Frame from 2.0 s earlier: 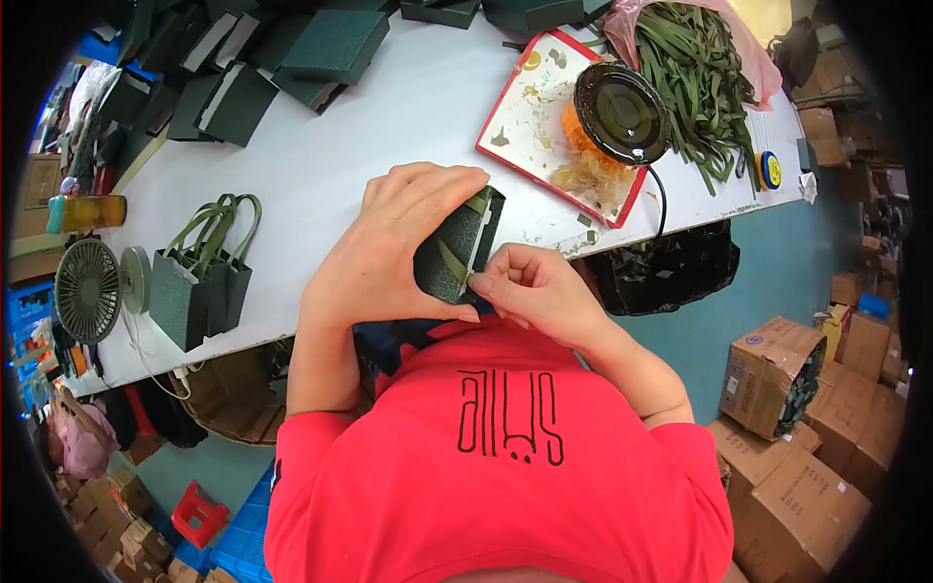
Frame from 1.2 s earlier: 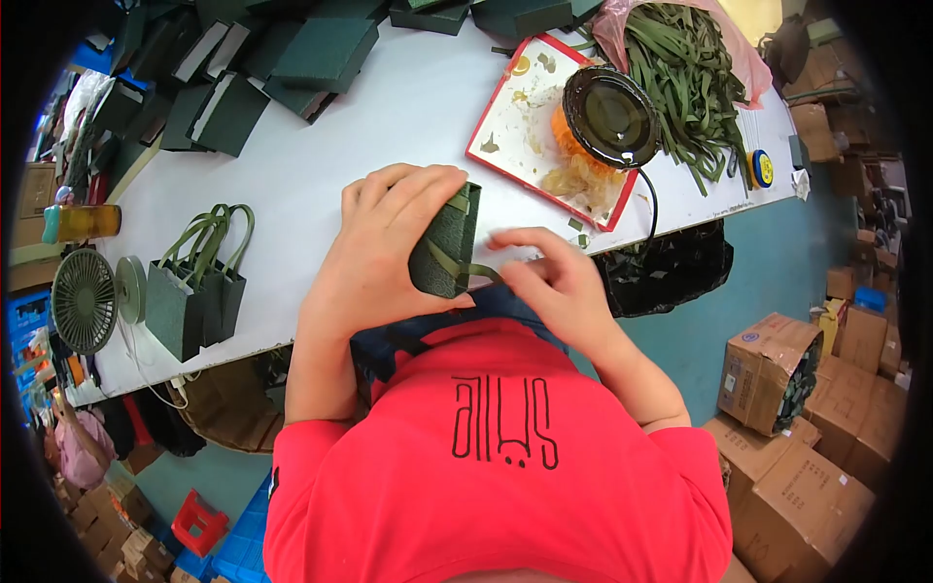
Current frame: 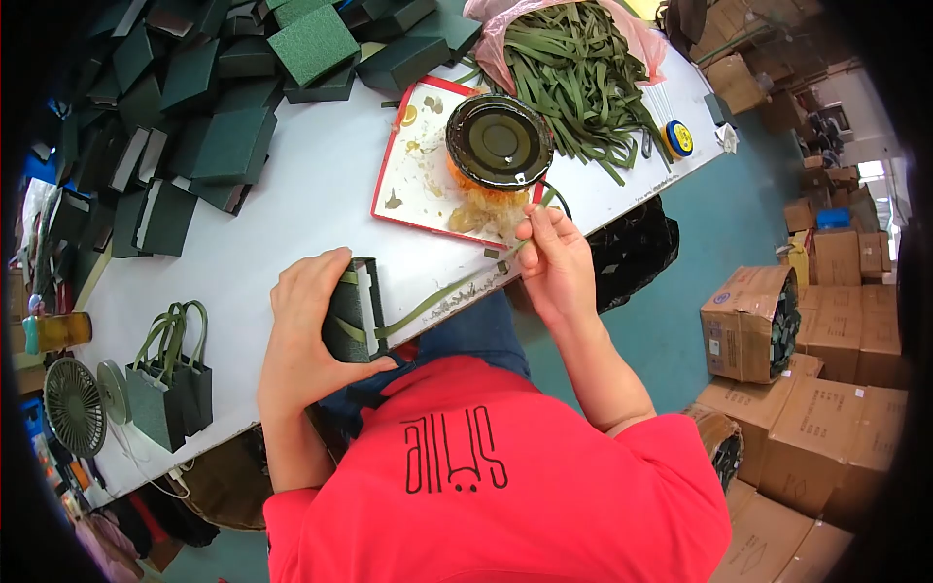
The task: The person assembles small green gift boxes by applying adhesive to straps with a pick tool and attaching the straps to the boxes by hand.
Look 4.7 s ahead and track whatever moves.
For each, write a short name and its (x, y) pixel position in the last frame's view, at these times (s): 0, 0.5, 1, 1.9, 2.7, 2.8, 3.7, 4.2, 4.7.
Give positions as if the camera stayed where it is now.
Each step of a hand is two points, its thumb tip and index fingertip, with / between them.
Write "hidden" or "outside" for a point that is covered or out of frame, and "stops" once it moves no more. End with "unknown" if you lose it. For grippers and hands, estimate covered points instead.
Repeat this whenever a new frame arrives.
small green gift box: (354, 310) (389, 307) (389, 308) (393, 327) (392, 325) (397, 329) (221, 301) (193, 445) hidden
olive green strap: (449, 290) (478, 283) (479, 282) (453, 340) (441, 335) (430, 347) (242, 242) (169, 397) hidden
bunch of green gift boxes with handles: (169, 391) (169, 391) (169, 391) (169, 391) (169, 391) (169, 391) (169, 391) (183, 500) hidden
left hand: (384, 361)/(347, 255) (413, 360)/(389, 251) (414, 360)/(388, 250) (413, 376)/(401, 265) (411, 372)/(398, 264) (413, 374)/(404, 267) (257, 310)/(209, 271) (205, 434)/(169, 430) (165, 253)/(134, 251)
right hand: (540, 211)/(528, 209) (538, 192)/(529, 198) (534, 191)/(530, 203) (421, 293)/(434, 301) (426, 281)/(428, 302) (420, 287)/(422, 303) (597, 158)/(601, 149) (606, 154)/(611, 153) (629, 175)/(624, 165)

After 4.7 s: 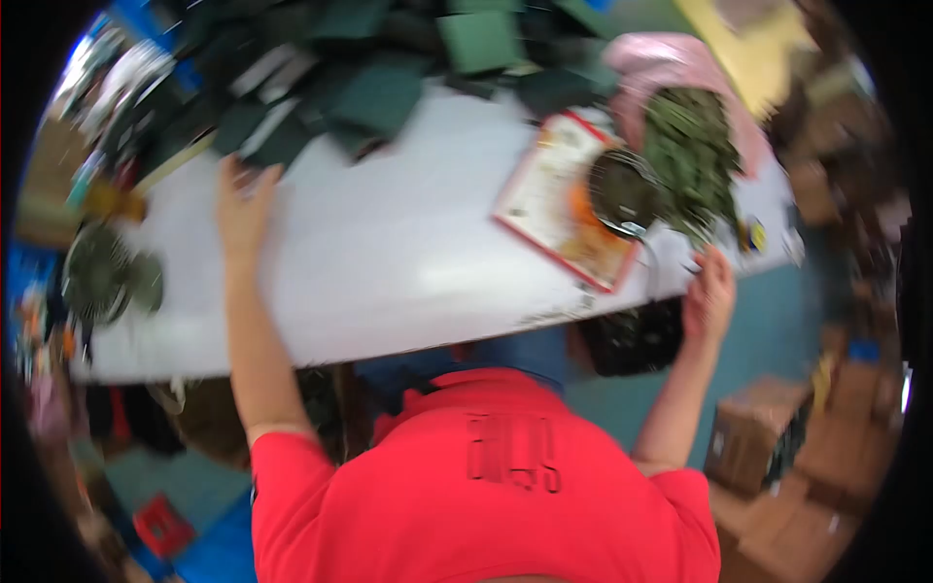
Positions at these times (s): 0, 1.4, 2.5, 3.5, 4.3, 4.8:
small green gift box: (280, 137) (418, 306) (494, 379) (453, 288) (436, 279) (482, 298)
olive green strap: (703, 240) (605, 332) (519, 356) (612, 295) (618, 284) (511, 328)
left hand: (272, 170)/(236, 156) (429, 374)/(425, 248) (457, 443)/(534, 334) (449, 339)/(469, 238) (429, 319)/(445, 228) (479, 347)/(506, 247)
right hand: (711, 255)/(708, 245) (595, 309)/(583, 318) (556, 338)/(541, 313) (643, 262)/(634, 267) (641, 241)/(638, 255) (524, 328)/(527, 339)

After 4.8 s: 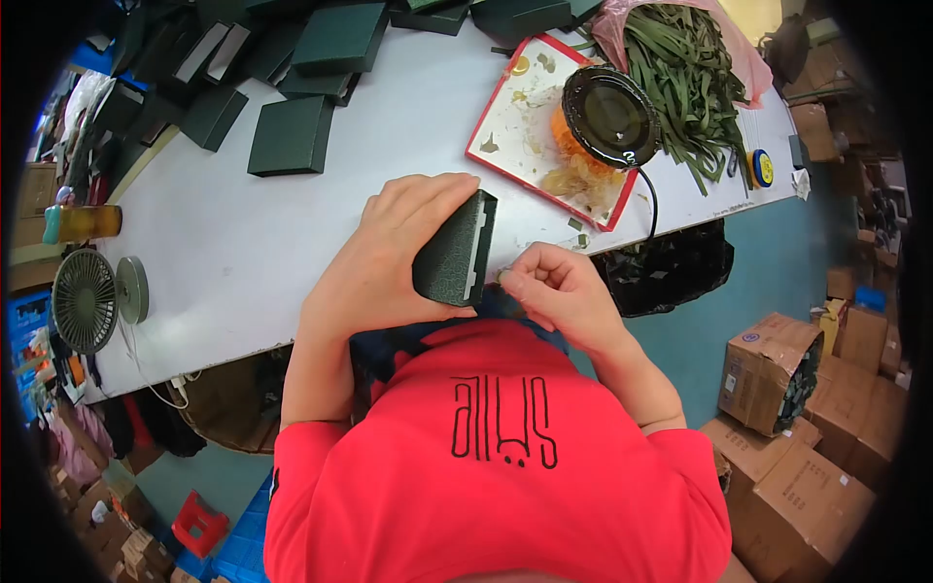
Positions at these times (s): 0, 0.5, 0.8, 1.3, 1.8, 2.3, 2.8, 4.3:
small green gift box: (456, 249) (460, 257) (467, 265) (462, 236) (417, 247) (453, 251) (483, 254) (479, 275)
olive green strap: (493, 280) (484, 292) (491, 283) (503, 268) (540, 253) (556, 253) (576, 248) (524, 316)
left hand: (459, 305)/(475, 187) (454, 310)/(478, 194) (465, 302)/(488, 210) (475, 288)/(475, 169) (429, 303)/(416, 188) (453, 309)/(462, 192) (480, 313)/(499, 196) (475, 319)/(504, 214)
right hand: (507, 279)/(513, 291) (478, 290)/(495, 301) (477, 292)/(499, 311) (494, 296)/(470, 311) (620, 224)/(596, 205) (647, 189)/(635, 192) (637, 169)/(627, 181) (520, 241)/(518, 266)

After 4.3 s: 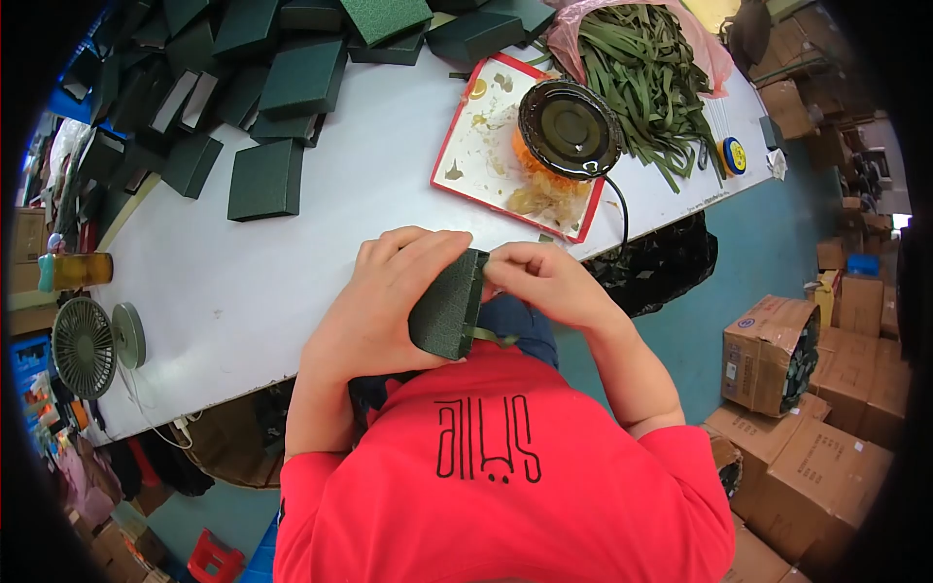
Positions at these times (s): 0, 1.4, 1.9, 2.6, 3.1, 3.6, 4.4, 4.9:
small green gift box: (449, 303) (414, 272) (433, 307) (426, 291) (349, 281) (336, 255) (393, 261) (399, 267)
olive green strap: (499, 337) (521, 258) (489, 306) (504, 284) (350, 174) (355, 211) (368, 286) (382, 291)
olive green strap: hidden hidden hidden hidden hidden (670, 152) (657, 226) (609, 226)
left hand: (451, 344)/(466, 242) (430, 324)/(413, 212) (439, 346)/(451, 248) (430, 340)/(438, 232) (323, 262)/(313, 240) (365, 293)/(342, 291) (409, 313)/(384, 208) (408, 319)/(397, 218)
right hand: (487, 266)/(488, 289) (660, 207)/(643, 207) (469, 280)/(481, 268) (629, 229)/(600, 223) (687, 196)/(684, 191) (652, 151)/(657, 146) (661, 239)/(654, 204) (612, 211)/(606, 208)

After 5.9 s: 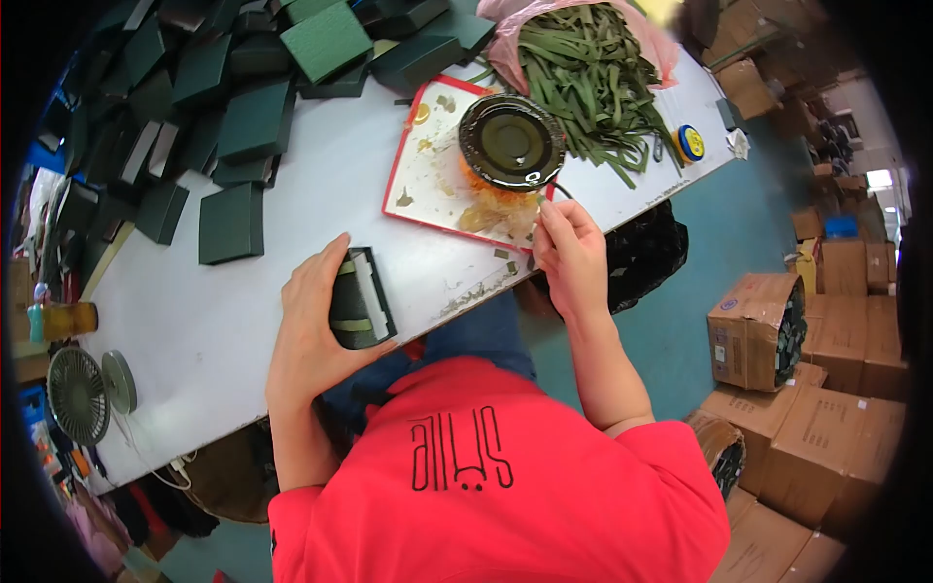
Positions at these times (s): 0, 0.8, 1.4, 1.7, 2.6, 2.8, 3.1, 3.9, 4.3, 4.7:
small green gift box: (360, 299) (375, 328) (356, 302) (373, 310) (369, 303) (378, 302) (381, 304) (380, 307) (389, 331) (389, 334)
olive green strap: (348, 325) (375, 346) (362, 328) (373, 337) (357, 330) (366, 330) (369, 331) (370, 334) (383, 357) (385, 359)
olive green strap: (535, 240) (413, 345) (418, 316) (447, 308) (460, 293) (487, 284) (482, 276) (481, 301) (459, 353) (466, 356)
left hand: (381, 344)/(347, 241) (394, 355)/(388, 266) (388, 334)/(360, 243) (402, 344)/(371, 247) (382, 345)/(358, 248) (386, 347)/(368, 249) (389, 348)/(371, 250) (396, 352)/(379, 251) (409, 370)/(401, 265) (403, 365)/(408, 272)
right hand: (546, 208)/(543, 222) (412, 345)/(432, 356) (453, 320)/(449, 333) (456, 299)/(430, 292) (563, 208)/(550, 203) (546, 198)/(537, 199) (540, 193)/(529, 203) (526, 217)/(523, 232) (430, 297)/(439, 305) (426, 297)/(439, 307)

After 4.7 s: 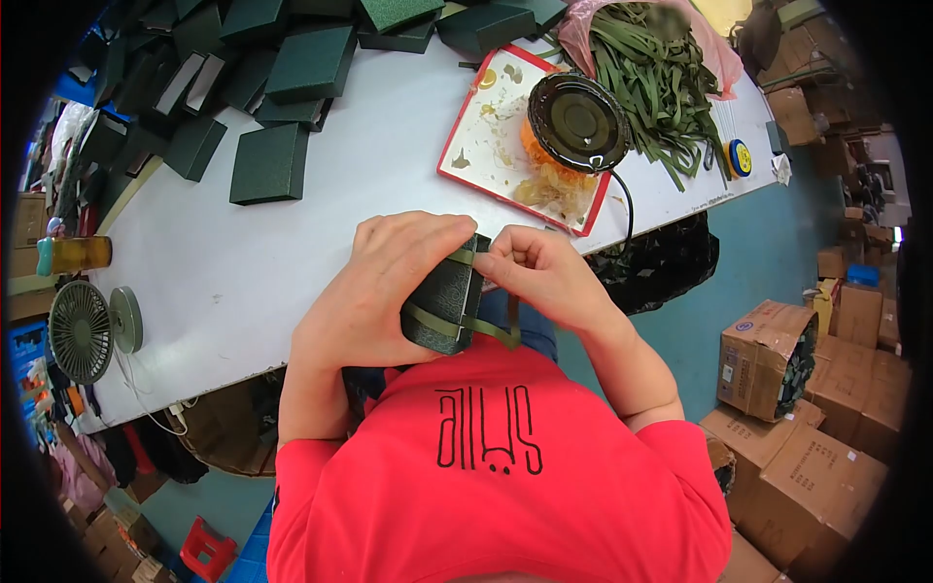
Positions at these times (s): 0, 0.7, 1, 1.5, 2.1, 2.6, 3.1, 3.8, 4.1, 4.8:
small green gift box: (445, 294) (437, 291) (451, 298) (450, 297) (397, 245) (229, 309) (197, 331) stops
olive green strap: (430, 321) (422, 317) (433, 325) (434, 324) (375, 268) hidden hidden hidden hidden hidden
olive green strap: (512, 329) (482, 289) (485, 326) (485, 322) (478, 240) (246, 224) (197, 242) stops
small green gift box: (268, 163) (268, 163) (268, 163) (268, 163) (268, 163) (268, 163) (268, 163) (313, 180) (313, 166) (336, 181)
olive green strap: hidden hidden hidden hidden hidden (687, 160) (705, 177) (667, 215) (693, 227) (519, 260)
left hand: (445, 330)/(473, 231) (444, 328)/(460, 235) (449, 331)/(473, 242) (448, 329)/(472, 242) (396, 292)/(396, 210) (249, 306)/(213, 267) (279, 189)/(245, 146) (288, 263)/(305, 168) (320, 224)/(317, 148) (514, 310)/(535, 281)
right hand: (478, 262)/(489, 275) (568, 205)/(545, 204) (489, 273)/(496, 267) (518, 248)/(519, 243) (636, 198)/(628, 200) (680, 162)/(686, 166) (707, 178)/(714, 167) (680, 216)/(680, 186) (686, 211)/(672, 218) (523, 315)/(516, 301)

